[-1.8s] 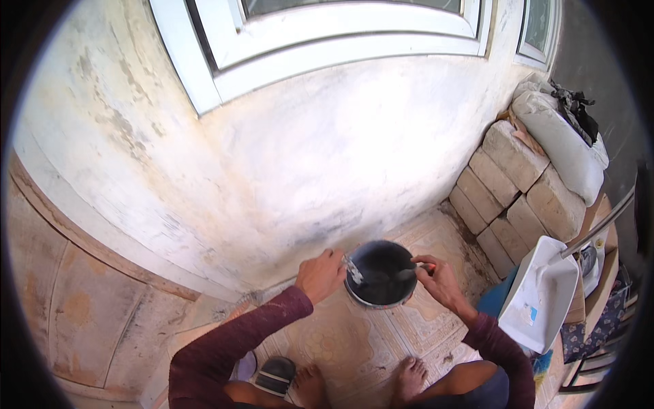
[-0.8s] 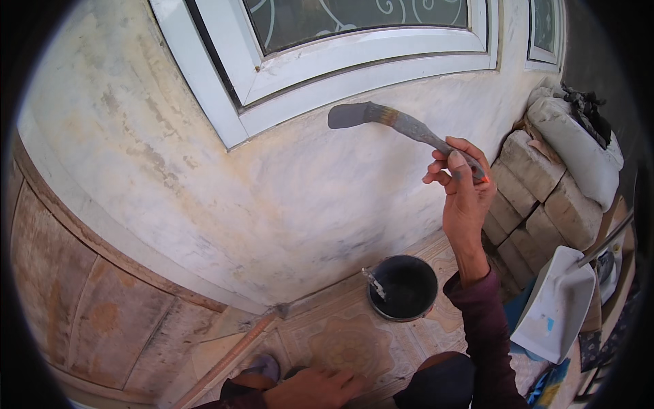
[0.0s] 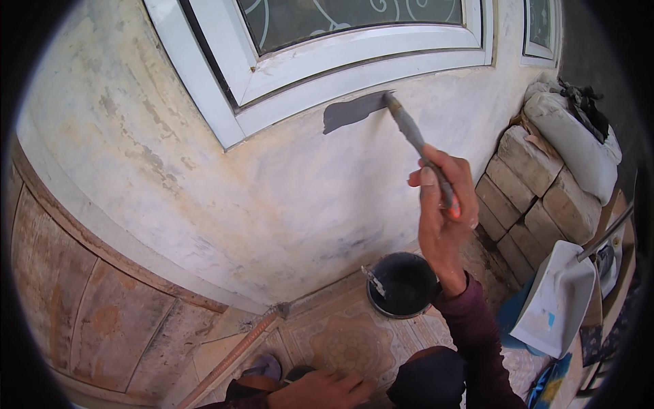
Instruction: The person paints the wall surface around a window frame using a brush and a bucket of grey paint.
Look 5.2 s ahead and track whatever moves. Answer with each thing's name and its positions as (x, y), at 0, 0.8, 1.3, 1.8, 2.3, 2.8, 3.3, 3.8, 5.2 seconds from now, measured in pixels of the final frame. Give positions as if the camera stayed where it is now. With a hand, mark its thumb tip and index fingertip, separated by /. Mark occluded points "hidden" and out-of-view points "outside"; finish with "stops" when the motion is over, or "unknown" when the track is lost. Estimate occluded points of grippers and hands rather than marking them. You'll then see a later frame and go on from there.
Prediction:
grey paintbrush with orange handle tip: (417, 143) (325, 184) (436, 118) (307, 186) (249, 220) (279, 209) (428, 143) (440, 123) (471, 103)
left hand: (355, 401)/(362, 387) (351, 391)/(352, 377) (345, 379)/(353, 364) (341, 387)/(340, 373) (332, 390)/(327, 377) (334, 392)/(331, 377) (332, 388)/(331, 374) (331, 385)/(336, 372) (338, 384)/(347, 367)
right hand: (422, 174)/(430, 147) (348, 214)/(338, 187) (465, 119)/(449, 113) (314, 218)/(306, 193) (269, 253)/(250, 231) (302, 235)/(292, 215) (452, 161)/(444, 146) (439, 150)/(449, 129) (490, 108)/(484, 103)

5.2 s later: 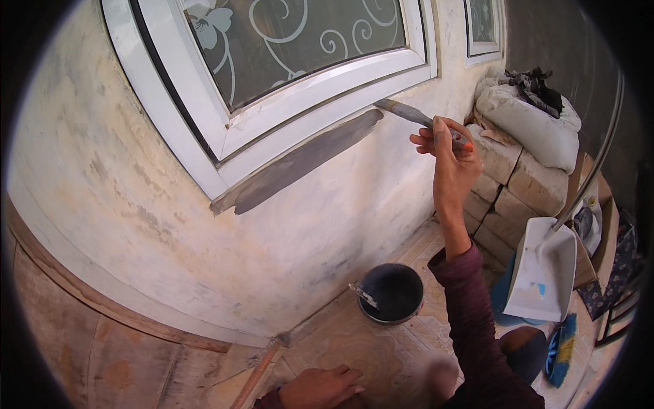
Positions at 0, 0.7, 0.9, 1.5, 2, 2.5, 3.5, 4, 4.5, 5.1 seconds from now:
grey paintbrush with orange handle tip: (422, 121) (396, 132) (392, 131) (359, 146) (387, 120) (346, 148) (232, 212) (272, 189) (322, 158) (398, 161)
left hand: (354, 392)/(358, 375) (363, 393)/(361, 376) (361, 394)/(358, 377) (358, 394)/(356, 378) (359, 393)/(358, 376) (357, 392)/(357, 378) (353, 394)/(350, 381) (351, 394)/(347, 381) (350, 394)/(342, 383) (348, 394)/(342, 383)
right hand: (439, 122)/(434, 117) (408, 124)/(406, 124) (408, 128)/(407, 124) (371, 141)/(373, 136) (397, 109)/(400, 112) (352, 136)/(359, 134) (233, 204)/(243, 193) (293, 171)/(299, 171) (336, 146)/(341, 143) (410, 180)/(413, 164)

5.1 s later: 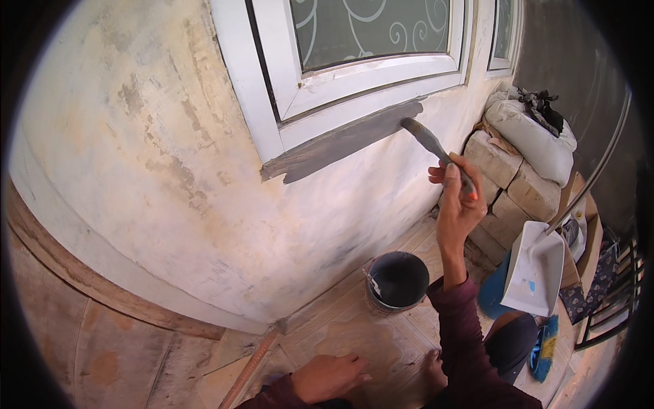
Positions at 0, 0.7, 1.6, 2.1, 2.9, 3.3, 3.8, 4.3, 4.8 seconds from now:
grey paintbrush with orange handle tip: (437, 151) (390, 175) (419, 163) (441, 131) (412, 171) (457, 140) (458, 155) (376, 188) (308, 253)
left hand: (368, 379)/(358, 368) (373, 384)/(361, 374) (366, 377)/(359, 360) (368, 372)/(363, 357) (367, 371)/(361, 355) (371, 374)/(365, 357) (368, 375)/(361, 362) (365, 382)/(361, 368) (375, 386)/(369, 370)
right hand: (447, 169)/(449, 156) (396, 203)/(403, 183) (426, 180)/(427, 163) (438, 146)/(445, 135) (418, 183)/(423, 166) (457, 152)/(460, 143) (459, 168)/(456, 157) (386, 205)/(384, 187) (326, 275)/(322, 254)

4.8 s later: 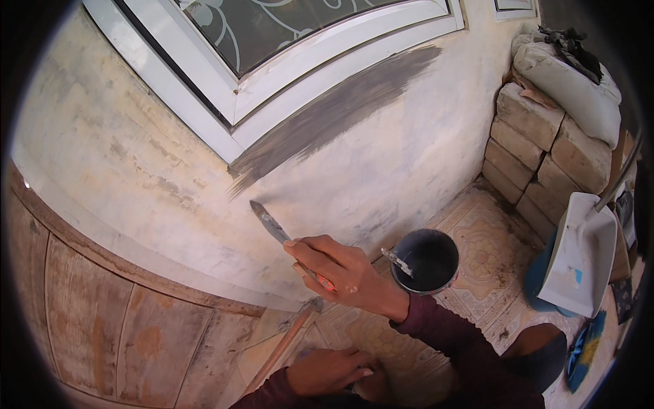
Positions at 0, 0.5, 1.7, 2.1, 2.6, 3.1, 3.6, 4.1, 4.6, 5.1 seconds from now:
grey paintbrush with orange handle tip: (284, 238) (322, 192) (363, 147) (354, 147) (293, 222) (261, 238) (346, 175) (456, 127) (455, 114) (337, 175)
right hand: (307, 259)/(294, 239) (330, 217)/(325, 191) (373, 171)/(373, 145) (375, 164)/(369, 144) (311, 244)/(301, 223) (283, 263)/(269, 240) (356, 202)/(355, 176) (463, 143)/(461, 128) (467, 125)/(462, 112) (346, 195)/(346, 166)

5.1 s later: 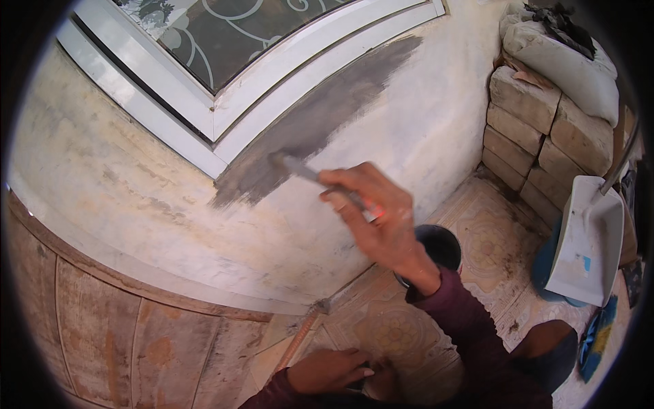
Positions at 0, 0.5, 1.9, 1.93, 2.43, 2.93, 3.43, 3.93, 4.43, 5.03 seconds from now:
grey paintbrush with orange handle tip: (320, 180) (291, 214) (458, 93) (469, 90) (450, 89) (407, 183) (426, 254) (431, 250) (464, 185) (500, 56)
left hand: (368, 374)/(367, 361) (368, 376)/(375, 359) (369, 376)/(372, 359) (369, 376)/(372, 360) (371, 376)/(375, 359) (374, 383)/(375, 365) (372, 395)/(368, 379) (368, 400)/(373, 378) (373, 389)/(374, 370) (374, 370)/(378, 351)
right hand: (331, 200)/(328, 170) (313, 231)/(303, 205) (473, 100)/(465, 93) (477, 99)/(469, 90) (462, 101)/(454, 90) (415, 184)/(408, 176) (433, 252)/(431, 253) (433, 245)/(434, 247) (452, 260)/(452, 257) (512, 68)/(503, 57)

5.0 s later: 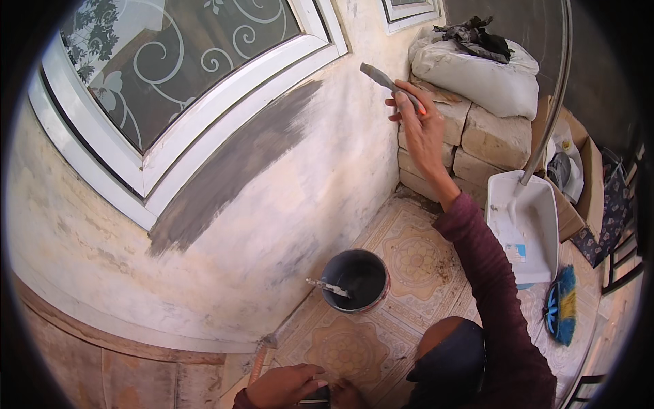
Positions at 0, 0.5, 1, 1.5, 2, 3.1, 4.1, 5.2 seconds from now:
grey paintbrush with orange handle tip: (391, 87) (373, 81) (379, 72) (353, 89) (330, 105) (391, 54) (372, 36) (375, 35)
left hand: (324, 388)/(324, 372) (321, 391)/(322, 372) (320, 385)/(320, 373) (323, 389)/(321, 371) (321, 392)/(321, 372) (320, 365)/(318, 354) (321, 358)/(320, 349) (320, 356)/(320, 347)
right hand: (402, 96)/(395, 86) (377, 88)/(374, 79) (380, 81)/(377, 73) (355, 96)/(353, 84) (340, 111)/(337, 98) (409, 50)/(406, 51) (376, 19)/(381, 29) (379, 25)/(382, 28)

